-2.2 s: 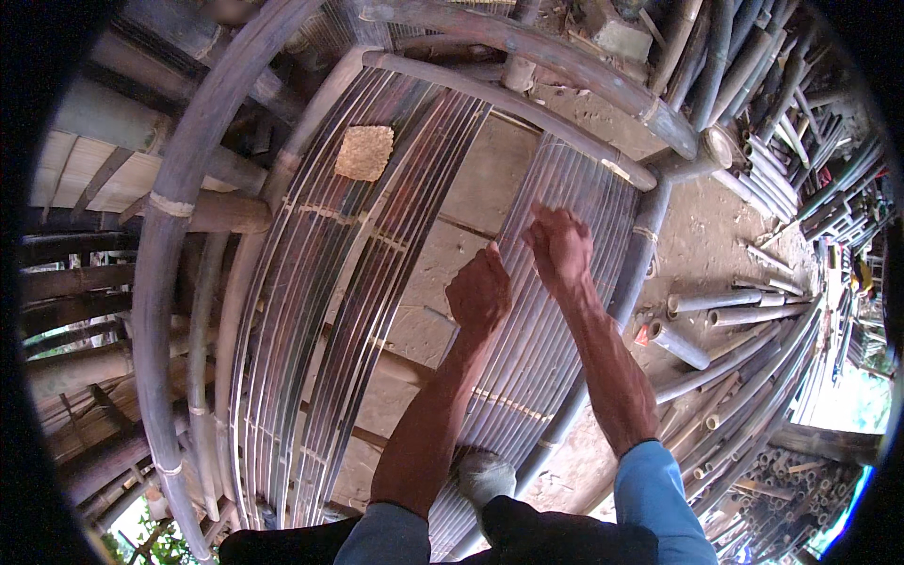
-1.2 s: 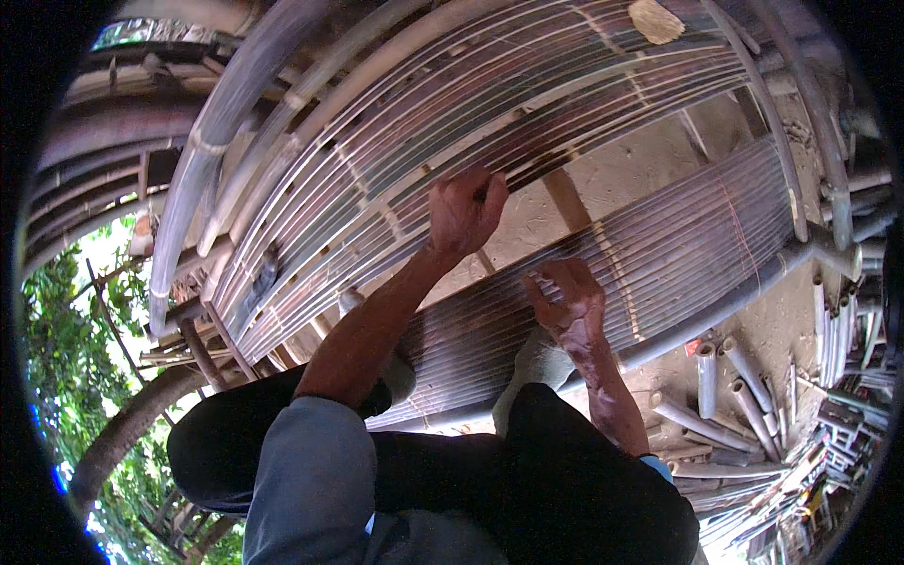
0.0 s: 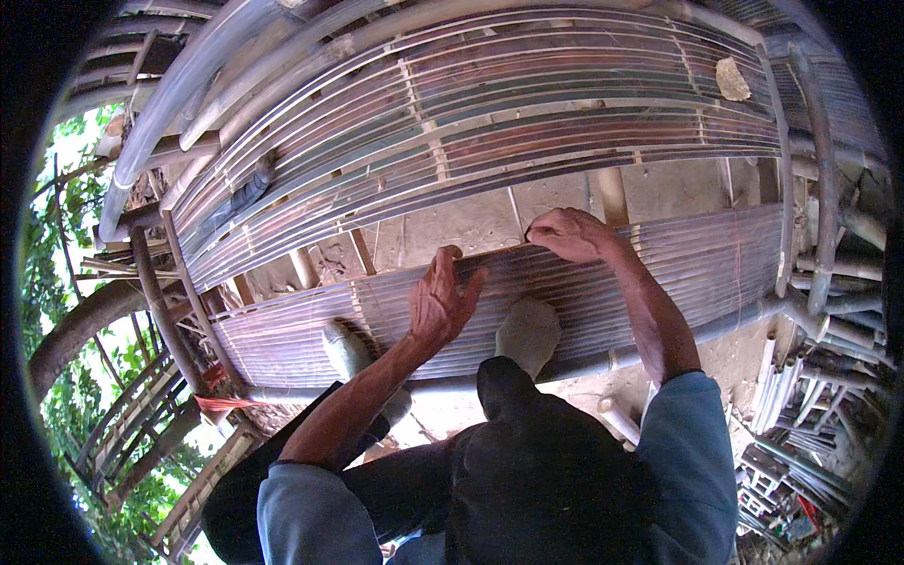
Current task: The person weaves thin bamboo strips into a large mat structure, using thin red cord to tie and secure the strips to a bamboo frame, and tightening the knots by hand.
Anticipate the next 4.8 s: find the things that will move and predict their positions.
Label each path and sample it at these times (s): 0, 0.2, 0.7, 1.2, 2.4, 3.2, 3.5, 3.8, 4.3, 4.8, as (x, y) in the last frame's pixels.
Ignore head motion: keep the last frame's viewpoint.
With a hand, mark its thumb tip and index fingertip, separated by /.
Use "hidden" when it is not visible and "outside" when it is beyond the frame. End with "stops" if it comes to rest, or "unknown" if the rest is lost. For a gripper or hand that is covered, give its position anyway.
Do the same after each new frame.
thin red tying cord: (524, 257) (528, 259) (524, 267) (491, 327) hidden hidden hidden hidden hidden hidden
thin red tying cord: (360, 304) (360, 304) (360, 304) (360, 304) (348, 283) (303, 301) (374, 284) (356, 280) stops
left hand: (473, 271)/(459, 259) (478, 269)/(468, 261) (481, 368)/(491, 357) (479, 406)/(478, 393) (342, 280)/(334, 279) (257, 398)/(276, 409) (307, 350)/(298, 346) (355, 263)/(346, 254) (274, 358)/(276, 364) (362, 296)/(353, 276)
right hand: (533, 237)/(537, 241) (536, 235)/(544, 241) (539, 247)/(555, 247) (488, 315)/(506, 289) (390, 265)/(400, 246) (392, 258)/(400, 261) stops

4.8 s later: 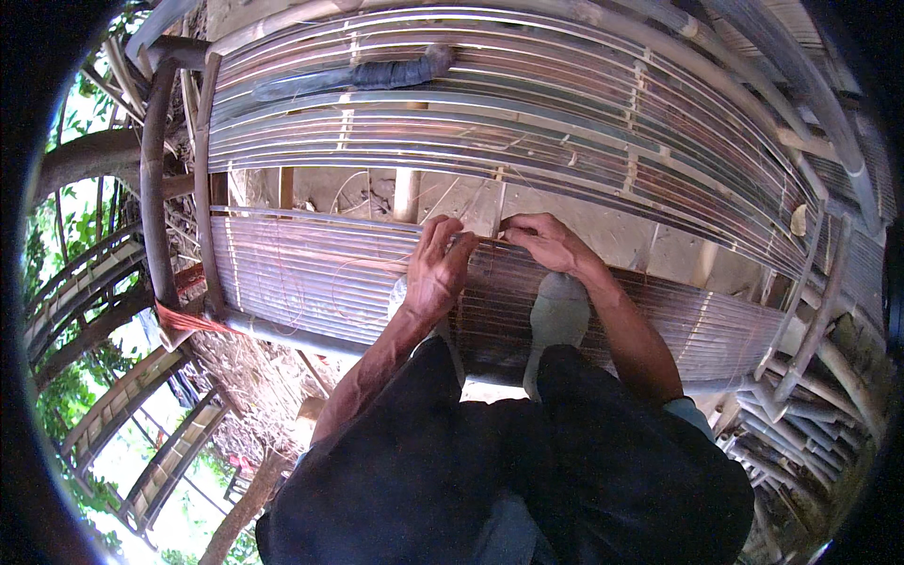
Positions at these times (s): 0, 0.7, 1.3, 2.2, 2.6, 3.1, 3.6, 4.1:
thin red tying cord: (492, 244) (489, 243) (447, 274) hidden hidden hidden hidden hidden
thin red tying cord: hidden hidden hidden hidden hidden (283, 221) (298, 231) (276, 244)
left hand: (468, 256)/(476, 232) (473, 256)/(463, 253) (358, 296)/(377, 331) (340, 389)/(350, 395) (277, 249)/(262, 242) (268, 212)/(264, 205) (284, 254)/(288, 258) (216, 308)/(237, 326)
right hand: (507, 235)/(499, 233) (506, 234)/(499, 236) (483, 256)/(490, 241) (450, 365)/(453, 353) (484, 331)/(477, 317) (420, 196)/(424, 180) (308, 213)/(338, 217) (312, 215)/(340, 217)

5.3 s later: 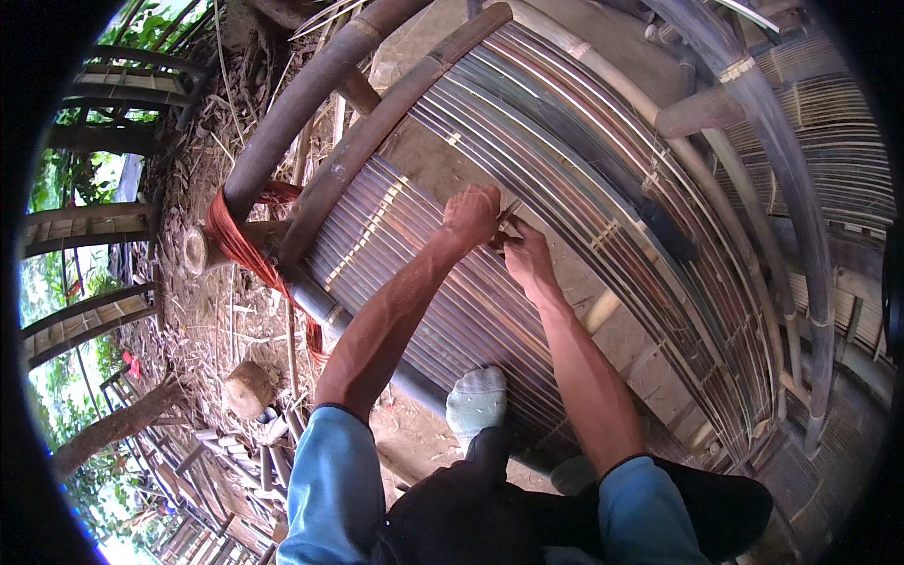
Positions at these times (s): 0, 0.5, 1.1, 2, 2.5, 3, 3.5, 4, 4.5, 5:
bundle of red cord: (237, 243) (237, 243) (237, 243) (237, 243) (237, 243) (237, 243) (237, 243) (237, 243) (255, 297) (265, 311)
thin red tying cord: (500, 233) (495, 232) (509, 255) (438, 247) hidden hidden hidden hidden hidden hidden
left hand: (491, 223)/(489, 208) (491, 213)/(490, 193) (504, 259)/(519, 221) (342, 235)/(336, 265) (364, 267)/(357, 304) (349, 294)/(358, 302) (284, 308)/(278, 294) (283, 298)/(269, 279) (312, 336)/(314, 331) (314, 353)/(315, 339)
right hand: (501, 235)/(501, 215) (503, 237)/(494, 218) (519, 257)/(517, 253) (502, 246)/(490, 241) (433, 277)/(446, 265) (415, 308)/(418, 295) (417, 385)/(410, 363) (426, 338)/(427, 323) (340, 343)/(342, 299) (343, 331)/(347, 326)

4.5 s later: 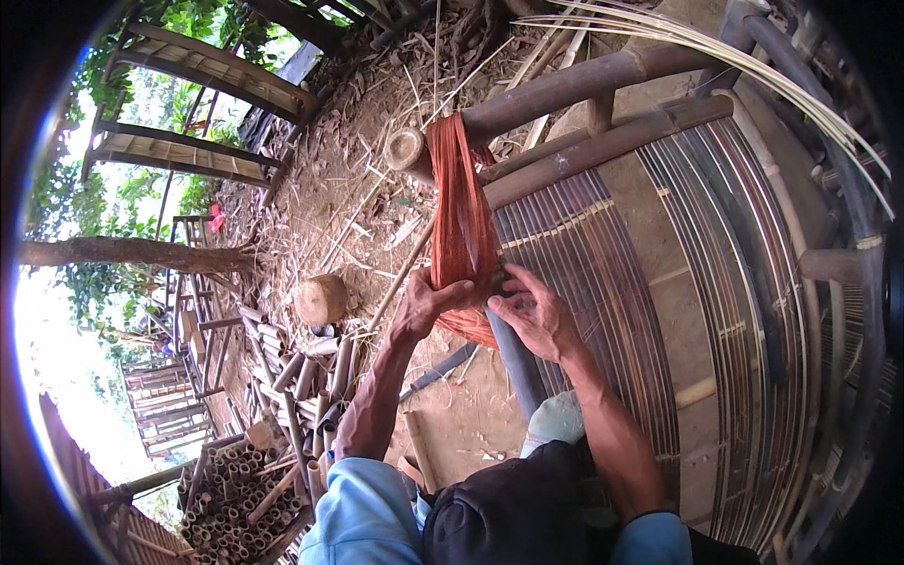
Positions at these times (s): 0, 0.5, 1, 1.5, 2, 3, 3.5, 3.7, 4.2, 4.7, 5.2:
bundle of red cord: (460, 219) (466, 236) (468, 239) (464, 234) (468, 234) (484, 193) (497, 190) stops
long red cord strand: hidden hidden (504, 292) (492, 291) (525, 294) (691, 399) outside outside (643, 520) (662, 438) (635, 423)
left hand: (467, 284)/(466, 281) (464, 298)/(467, 287) (462, 296)/(465, 287) (462, 293)/(466, 289) (459, 293)/(464, 287) (505, 351)/(496, 341) (415, 113)/(398, 123) (560, 184)/(544, 179) (631, 339)/(621, 332) (642, 424)/(638, 420) (548, 381)/(540, 368)
right hand: (496, 303)/(511, 268) (505, 294)/(505, 292) (516, 294)/(517, 293) (496, 297)/(493, 288) (554, 277)/(546, 286) unknown

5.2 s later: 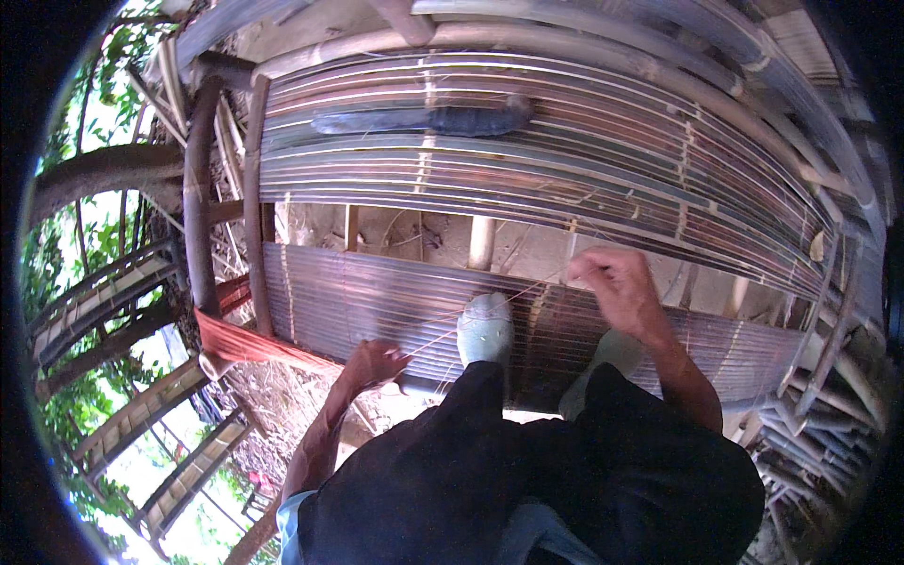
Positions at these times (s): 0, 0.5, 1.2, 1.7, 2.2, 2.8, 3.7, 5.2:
long red cord strand: (473, 321) (577, 325) (567, 311) (589, 321) (603, 327) (600, 311) (591, 335) (604, 309)
left hand: (408, 362)/(397, 361) (359, 396)/(356, 392) (525, 245)/(538, 250) (547, 250)/(563, 258) (581, 285)/(584, 299) (529, 243)/(544, 254) (570, 273)/(575, 283) (596, 324)/(590, 329)
right hand: (571, 269)/(568, 277) (791, 216)/(783, 212) (595, 354)/(598, 354) (618, 381)/(619, 383) (628, 369)/(626, 372) (656, 363)/(651, 368) (636, 419)/(636, 419) (615, 309)/(612, 306)

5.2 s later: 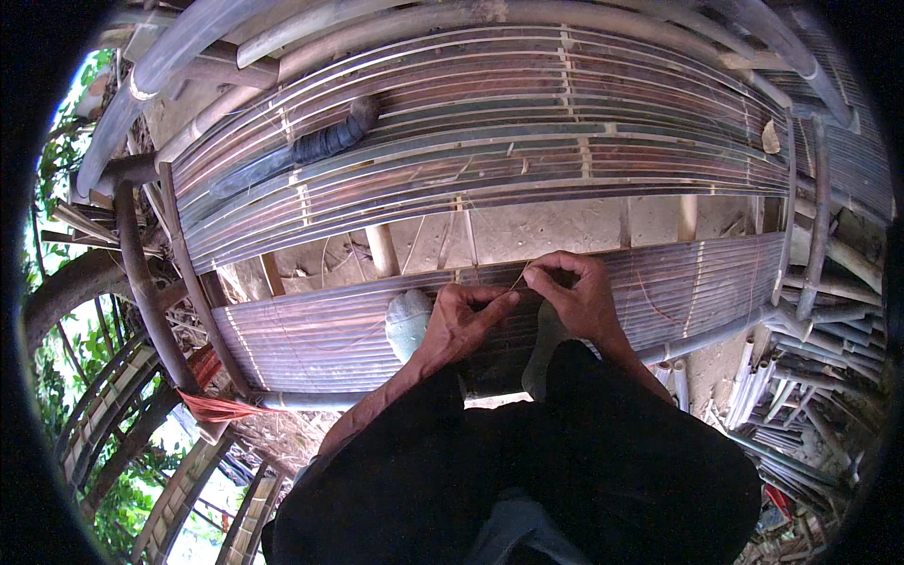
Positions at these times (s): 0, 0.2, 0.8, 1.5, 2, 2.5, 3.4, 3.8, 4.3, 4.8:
long red cord strand: (520, 278) (517, 280) (513, 281) (570, 299) (619, 284) (620, 268) (549, 195) (552, 137) (543, 133) (551, 171)
left hand: (513, 297)/(513, 303) (513, 299)/(511, 306) (510, 298)/(510, 307) (481, 230)/(494, 241) (525, 267)/(527, 274) (571, 249)/(567, 251) (533, 186)/(548, 197) (548, 162)/(561, 156) (541, 148)/(566, 145) (530, 179)/(539, 177)
right hand: (530, 276)/(530, 272) (527, 278)/(528, 273) (522, 283)/(523, 258) (637, 380)/(642, 382) (660, 324)/(674, 306) (660, 284)/(656, 282) (608, 190)/(609, 160) (601, 165)/(595, 157) (574, 186)/(570, 182) (606, 197)/(597, 147)

